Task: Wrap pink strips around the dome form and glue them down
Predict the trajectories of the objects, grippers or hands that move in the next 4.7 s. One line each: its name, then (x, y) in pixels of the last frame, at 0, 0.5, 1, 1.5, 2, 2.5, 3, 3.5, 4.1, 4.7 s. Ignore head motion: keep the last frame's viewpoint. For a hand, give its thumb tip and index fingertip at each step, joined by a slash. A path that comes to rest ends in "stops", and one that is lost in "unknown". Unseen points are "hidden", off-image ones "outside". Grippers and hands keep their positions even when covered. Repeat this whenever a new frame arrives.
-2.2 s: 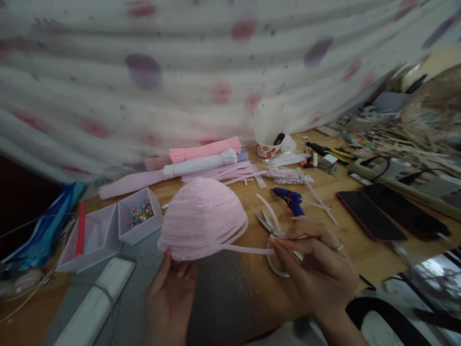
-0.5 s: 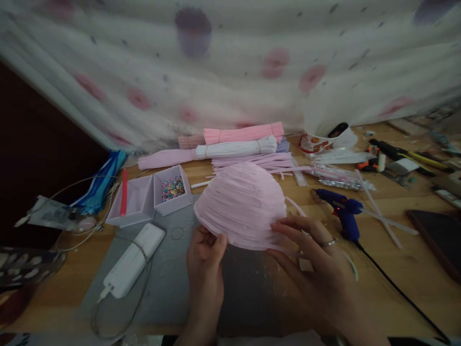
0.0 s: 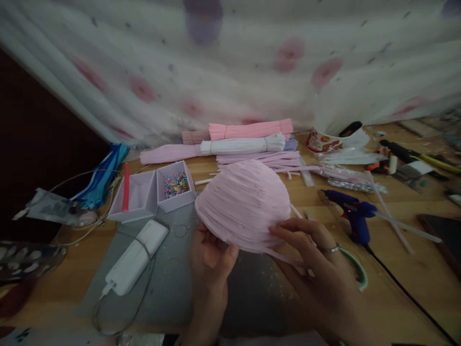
pink strip-wrapped dome: (244, 205) (243, 204) (243, 201) (246, 195) (253, 185) (256, 181) (252, 182) (250, 191) (245, 198) (241, 198)
loose pink strip: (290, 260) (284, 263) (286, 260) (292, 251) (306, 236) (313, 233) (306, 241) (306, 258) (294, 264) (280, 264)
left hand: (236, 239)/(214, 220) (239, 251)/(216, 219) (199, 266)/(190, 266) (215, 244)/(222, 241) (191, 234)/(192, 233) (211, 233)/(206, 232) (186, 250)/(183, 255) (180, 246)/(181, 271) (181, 265)/(188, 261) (174, 251)/(181, 248)
right hand: (281, 248)/(271, 232) (276, 247)/(267, 232) (276, 243)/(267, 227) (279, 235)/(274, 219) (289, 219)/(286, 203) (289, 215)/(287, 198) (287, 224)/(281, 207) (289, 237)/(280, 217) (285, 246)/(271, 229) (265, 253)/(260, 226)

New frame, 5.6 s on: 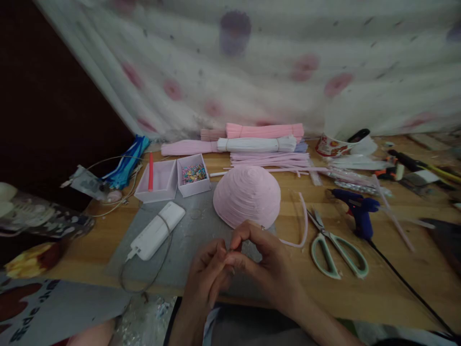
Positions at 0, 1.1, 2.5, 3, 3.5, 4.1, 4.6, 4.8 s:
pink strip-wrapped dome: (247, 197) (247, 197) (262, 187) (266, 191) (263, 210) (256, 221) (292, 225) (310, 235)
loose pink strip: (301, 243) (301, 243) (322, 213) (307, 231) (315, 249) (301, 247) (287, 284) (294, 295)
left hand: (224, 245)/(227, 267) (185, 243)/(198, 256) (231, 214)/(228, 215) (225, 218)/(226, 215) (221, 240)/(233, 249) (233, 248)/(239, 238) (248, 246)/(254, 244) (274, 249)/(263, 256)
right hand: (222, 251)/(231, 253) (239, 270)/(231, 269) (287, 224)/(280, 217) (294, 228)/(286, 220) (302, 235)/(291, 237) (293, 237)/(283, 237) (293, 282)/(266, 273) (293, 290)/(265, 277)

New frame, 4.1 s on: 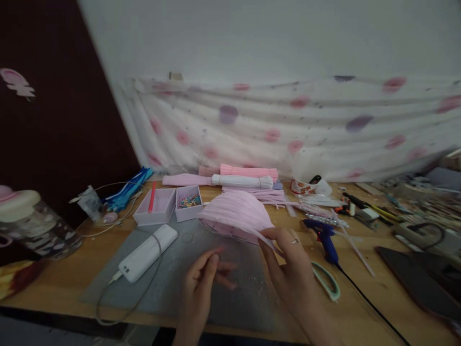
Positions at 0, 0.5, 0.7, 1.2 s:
pink strip-wrapped dome: (236, 214) (253, 213) (262, 218) (261, 224)
loose pink strip: (268, 242) (256, 263) (258, 265) (261, 278)
left hand: (221, 251)/(226, 248) (231, 236)/(236, 244) (249, 241)/(243, 254) (242, 264)/(235, 249)
right hand: (265, 241)/(257, 238) (266, 277)/(245, 269) (267, 285)/(245, 274) (268, 309)/(253, 305)

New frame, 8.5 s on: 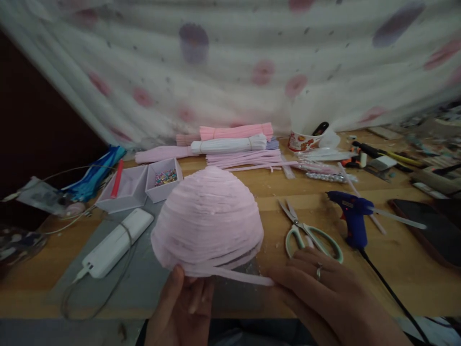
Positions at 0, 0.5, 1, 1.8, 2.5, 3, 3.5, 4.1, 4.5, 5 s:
pink strip-wrapped dome: (207, 219) hidden hidden (194, 209) (186, 204) (180, 198) (198, 203) (208, 218) (201, 208) (208, 199)
loose pink strip: (249, 279) (251, 253) (250, 237) (239, 230) (230, 227) (221, 231) (226, 253) (247, 260) (243, 259) (256, 247)
right hand: (275, 277)/(266, 287) (260, 248)/(267, 264) (256, 228)/(265, 245) (241, 225)/(238, 240) (233, 219)/(231, 230) (232, 233)/(223, 239) (248, 258)/(240, 266) (265, 266)/(256, 269) (263, 270)/(262, 278) (271, 260)/(268, 258)

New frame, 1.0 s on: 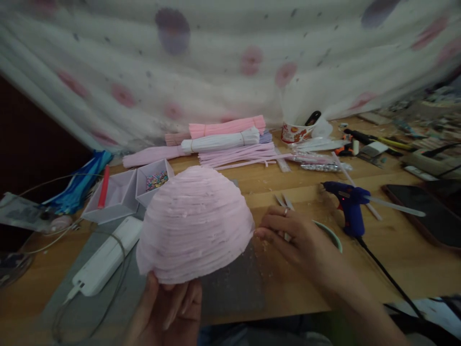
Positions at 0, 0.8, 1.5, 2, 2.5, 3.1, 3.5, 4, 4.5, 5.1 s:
pink strip-wrapped dome: hidden (188, 214) (180, 209) (172, 205) (191, 209) (204, 223) (195, 214) (202, 203) (202, 209) (200, 213)
loose pink strip: (249, 238) (237, 232) (228, 229) (219, 237) (225, 260) (248, 265) (243, 264) (256, 249) (267, 273) (270, 277)
blue hot glue gun: (350, 202) (350, 202) (350, 202) (350, 202) (350, 202) (350, 202) (350, 202) (350, 202) (350, 202) (400, 236)
right hand: (255, 229)/(266, 245) (240, 227)/(238, 242) (231, 221)/(229, 232) (230, 238)/(221, 244) (249, 264)/(241, 272) (267, 270)/(258, 274) (265, 275)/(265, 282) (273, 262)/(269, 259) unknown

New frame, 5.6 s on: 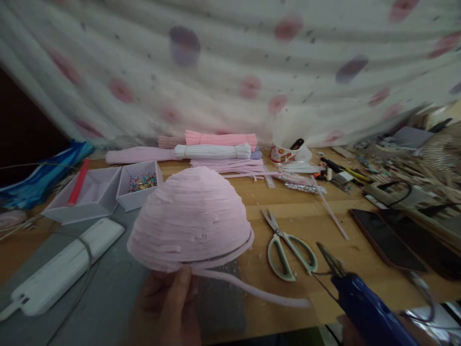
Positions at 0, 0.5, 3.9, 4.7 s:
loose pink strip: (252, 289) (236, 269) (262, 274) (243, 250)
left hand: (184, 259)/(179, 272) (212, 261)/(200, 264) (201, 254)/(197, 258) (194, 256)/(192, 275)

